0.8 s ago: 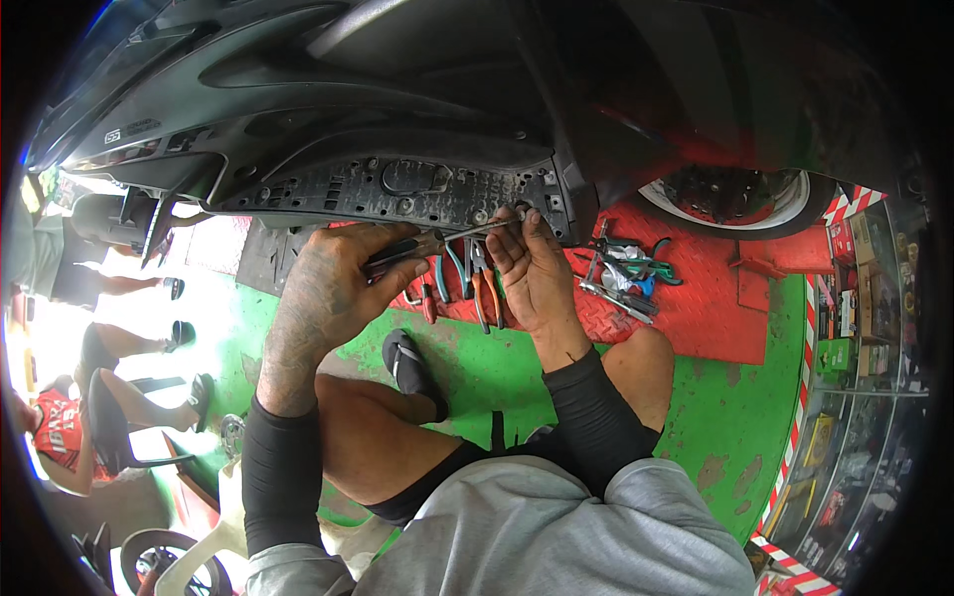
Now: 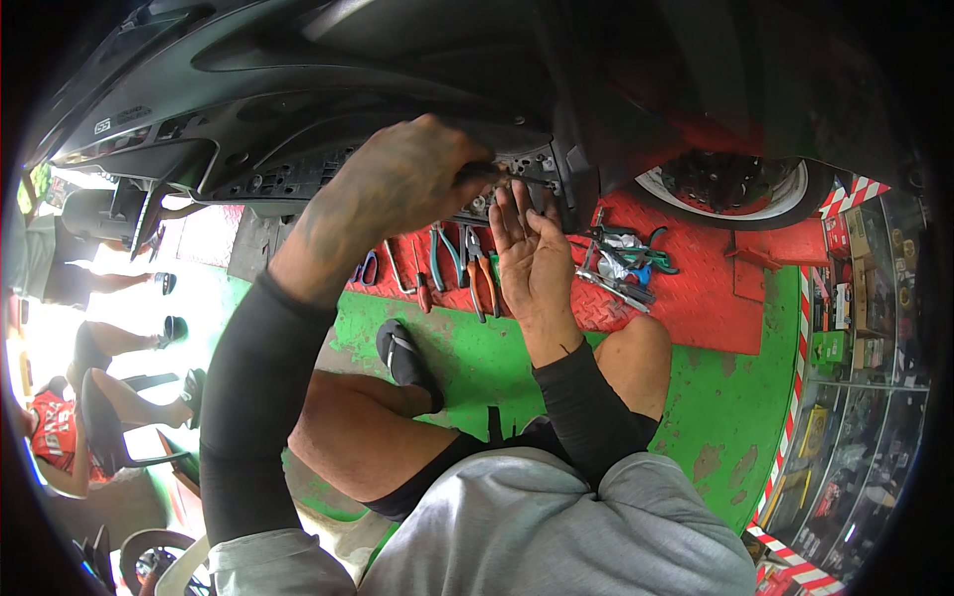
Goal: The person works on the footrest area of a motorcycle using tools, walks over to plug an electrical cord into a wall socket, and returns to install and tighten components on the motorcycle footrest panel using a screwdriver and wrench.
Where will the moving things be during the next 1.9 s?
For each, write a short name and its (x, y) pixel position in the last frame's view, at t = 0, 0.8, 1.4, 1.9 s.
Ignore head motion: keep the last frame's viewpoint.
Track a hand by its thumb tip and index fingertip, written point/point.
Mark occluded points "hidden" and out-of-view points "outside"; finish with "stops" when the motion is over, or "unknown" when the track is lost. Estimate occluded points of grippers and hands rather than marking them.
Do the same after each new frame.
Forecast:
black-handled screwdriver: (479, 173) (510, 149) hidden hidden
left hand: (479, 182)/(478, 160) (517, 155)/(509, 133) (533, 158)/(510, 143) (528, 147)/(508, 133)
right hand: (537, 213)/(541, 190) (478, 310)/(463, 295) (469, 350)/(458, 347) (465, 358)/(456, 355)

